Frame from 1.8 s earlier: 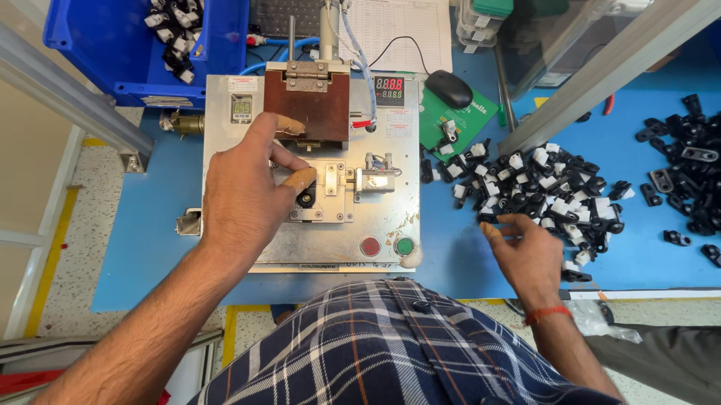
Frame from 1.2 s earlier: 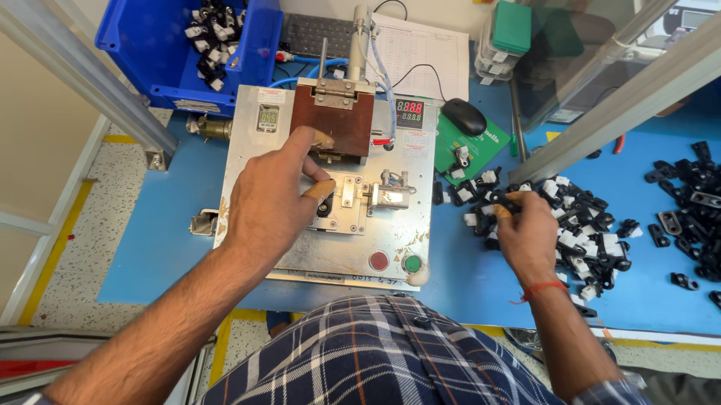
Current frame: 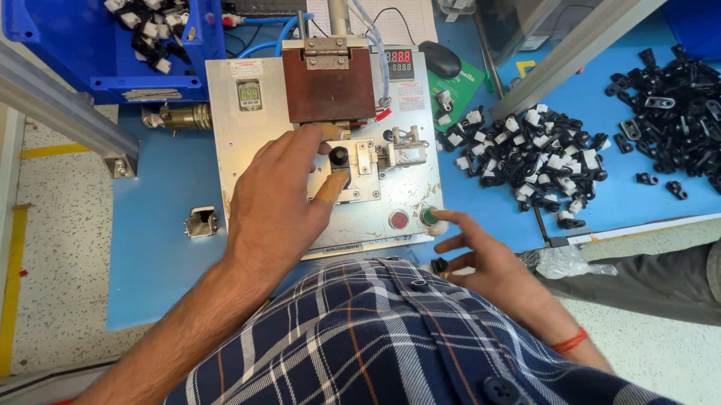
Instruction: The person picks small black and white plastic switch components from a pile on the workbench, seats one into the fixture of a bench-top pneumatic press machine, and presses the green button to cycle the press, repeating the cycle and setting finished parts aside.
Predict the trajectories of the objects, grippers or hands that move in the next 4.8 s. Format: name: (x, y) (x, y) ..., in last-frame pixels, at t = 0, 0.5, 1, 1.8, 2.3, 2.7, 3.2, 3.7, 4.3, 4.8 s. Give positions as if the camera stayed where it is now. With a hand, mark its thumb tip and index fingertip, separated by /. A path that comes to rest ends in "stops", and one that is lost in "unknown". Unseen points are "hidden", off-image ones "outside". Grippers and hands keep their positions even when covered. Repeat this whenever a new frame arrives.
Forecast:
black and white switch component: (339, 164) (339, 165) (258, 54) hidden hidden hidden hidden hidden hidden hidden
black and white switch component: (439, 267) (414, 258) (350, 174) (342, 170) stops
left hand: (341, 179)/(326, 142) (344, 164)/(337, 132) (204, 24)/outside (38, 2)/outside (331, 173)/(339, 138) (337, 165)/(342, 131) (347, 151)/(338, 97) (354, 153)/(338, 94) (359, 152)/(347, 84) (364, 148)/(348, 90)
right hand: (435, 273)/(432, 217) (423, 262)/(415, 249) (336, 172)/(352, 158) (372, 224)/(407, 189) (395, 270)/(427, 209) (409, 267)/(430, 210) (431, 263)/(437, 206) (491, 197)/(510, 165) (546, 165)/(563, 161) (525, 143)/(542, 138)

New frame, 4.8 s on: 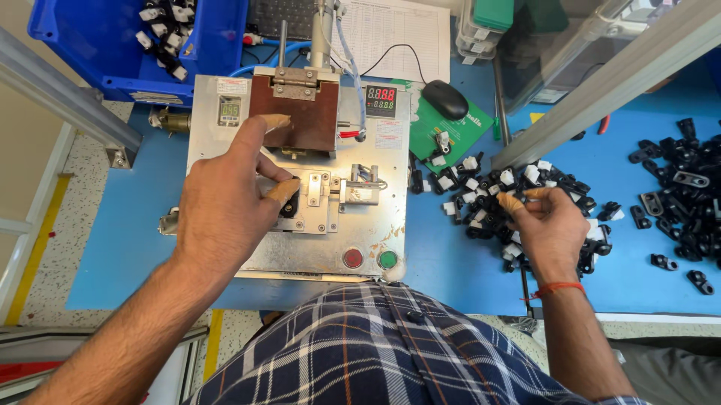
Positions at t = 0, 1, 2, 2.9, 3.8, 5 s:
black and white switch component: (288, 202) (288, 202) (181, 84) hidden hidden hidden
black and white switch component: (522, 200) (394, 325) (308, 221) (285, 196) stops
left hand: (290, 187)/(279, 127) (261, 224)/(259, 156) (62, 84)/(27, 58) unknown
right hand: (503, 203)/(525, 200) (357, 318)/(378, 267) (280, 219)/(295, 204) (245, 202)/(269, 179) (275, 196)/(302, 168) (288, 291)/(348, 261)

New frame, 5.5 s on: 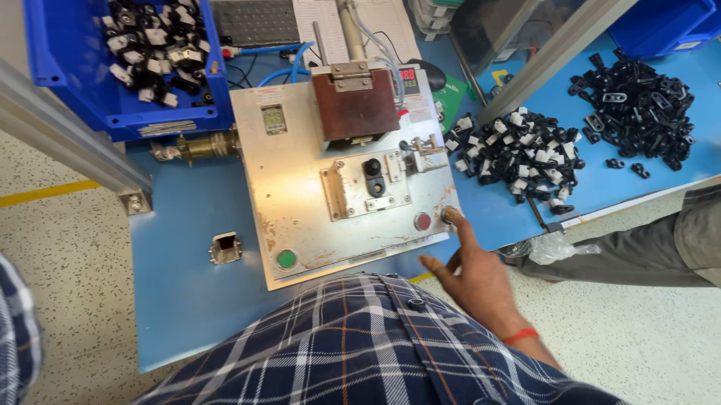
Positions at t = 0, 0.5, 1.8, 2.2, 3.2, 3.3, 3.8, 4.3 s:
black and white switch component: (374, 178) (374, 178) (374, 178) (374, 178) (374, 178) (374, 178) (374, 178) (377, 164)
black and white switch component: (463, 168) (463, 168) (463, 168) (466, 161) (480, 241) (479, 247) (486, 223) (492, 200)
right hand: (420, 266)/(452, 211) (445, 257)/(457, 205) (503, 179)/(507, 166) (470, 166)/(477, 143) (482, 246)/(464, 200) (482, 250)/(461, 205) (487, 259)/(462, 208) (500, 205)/(500, 195)

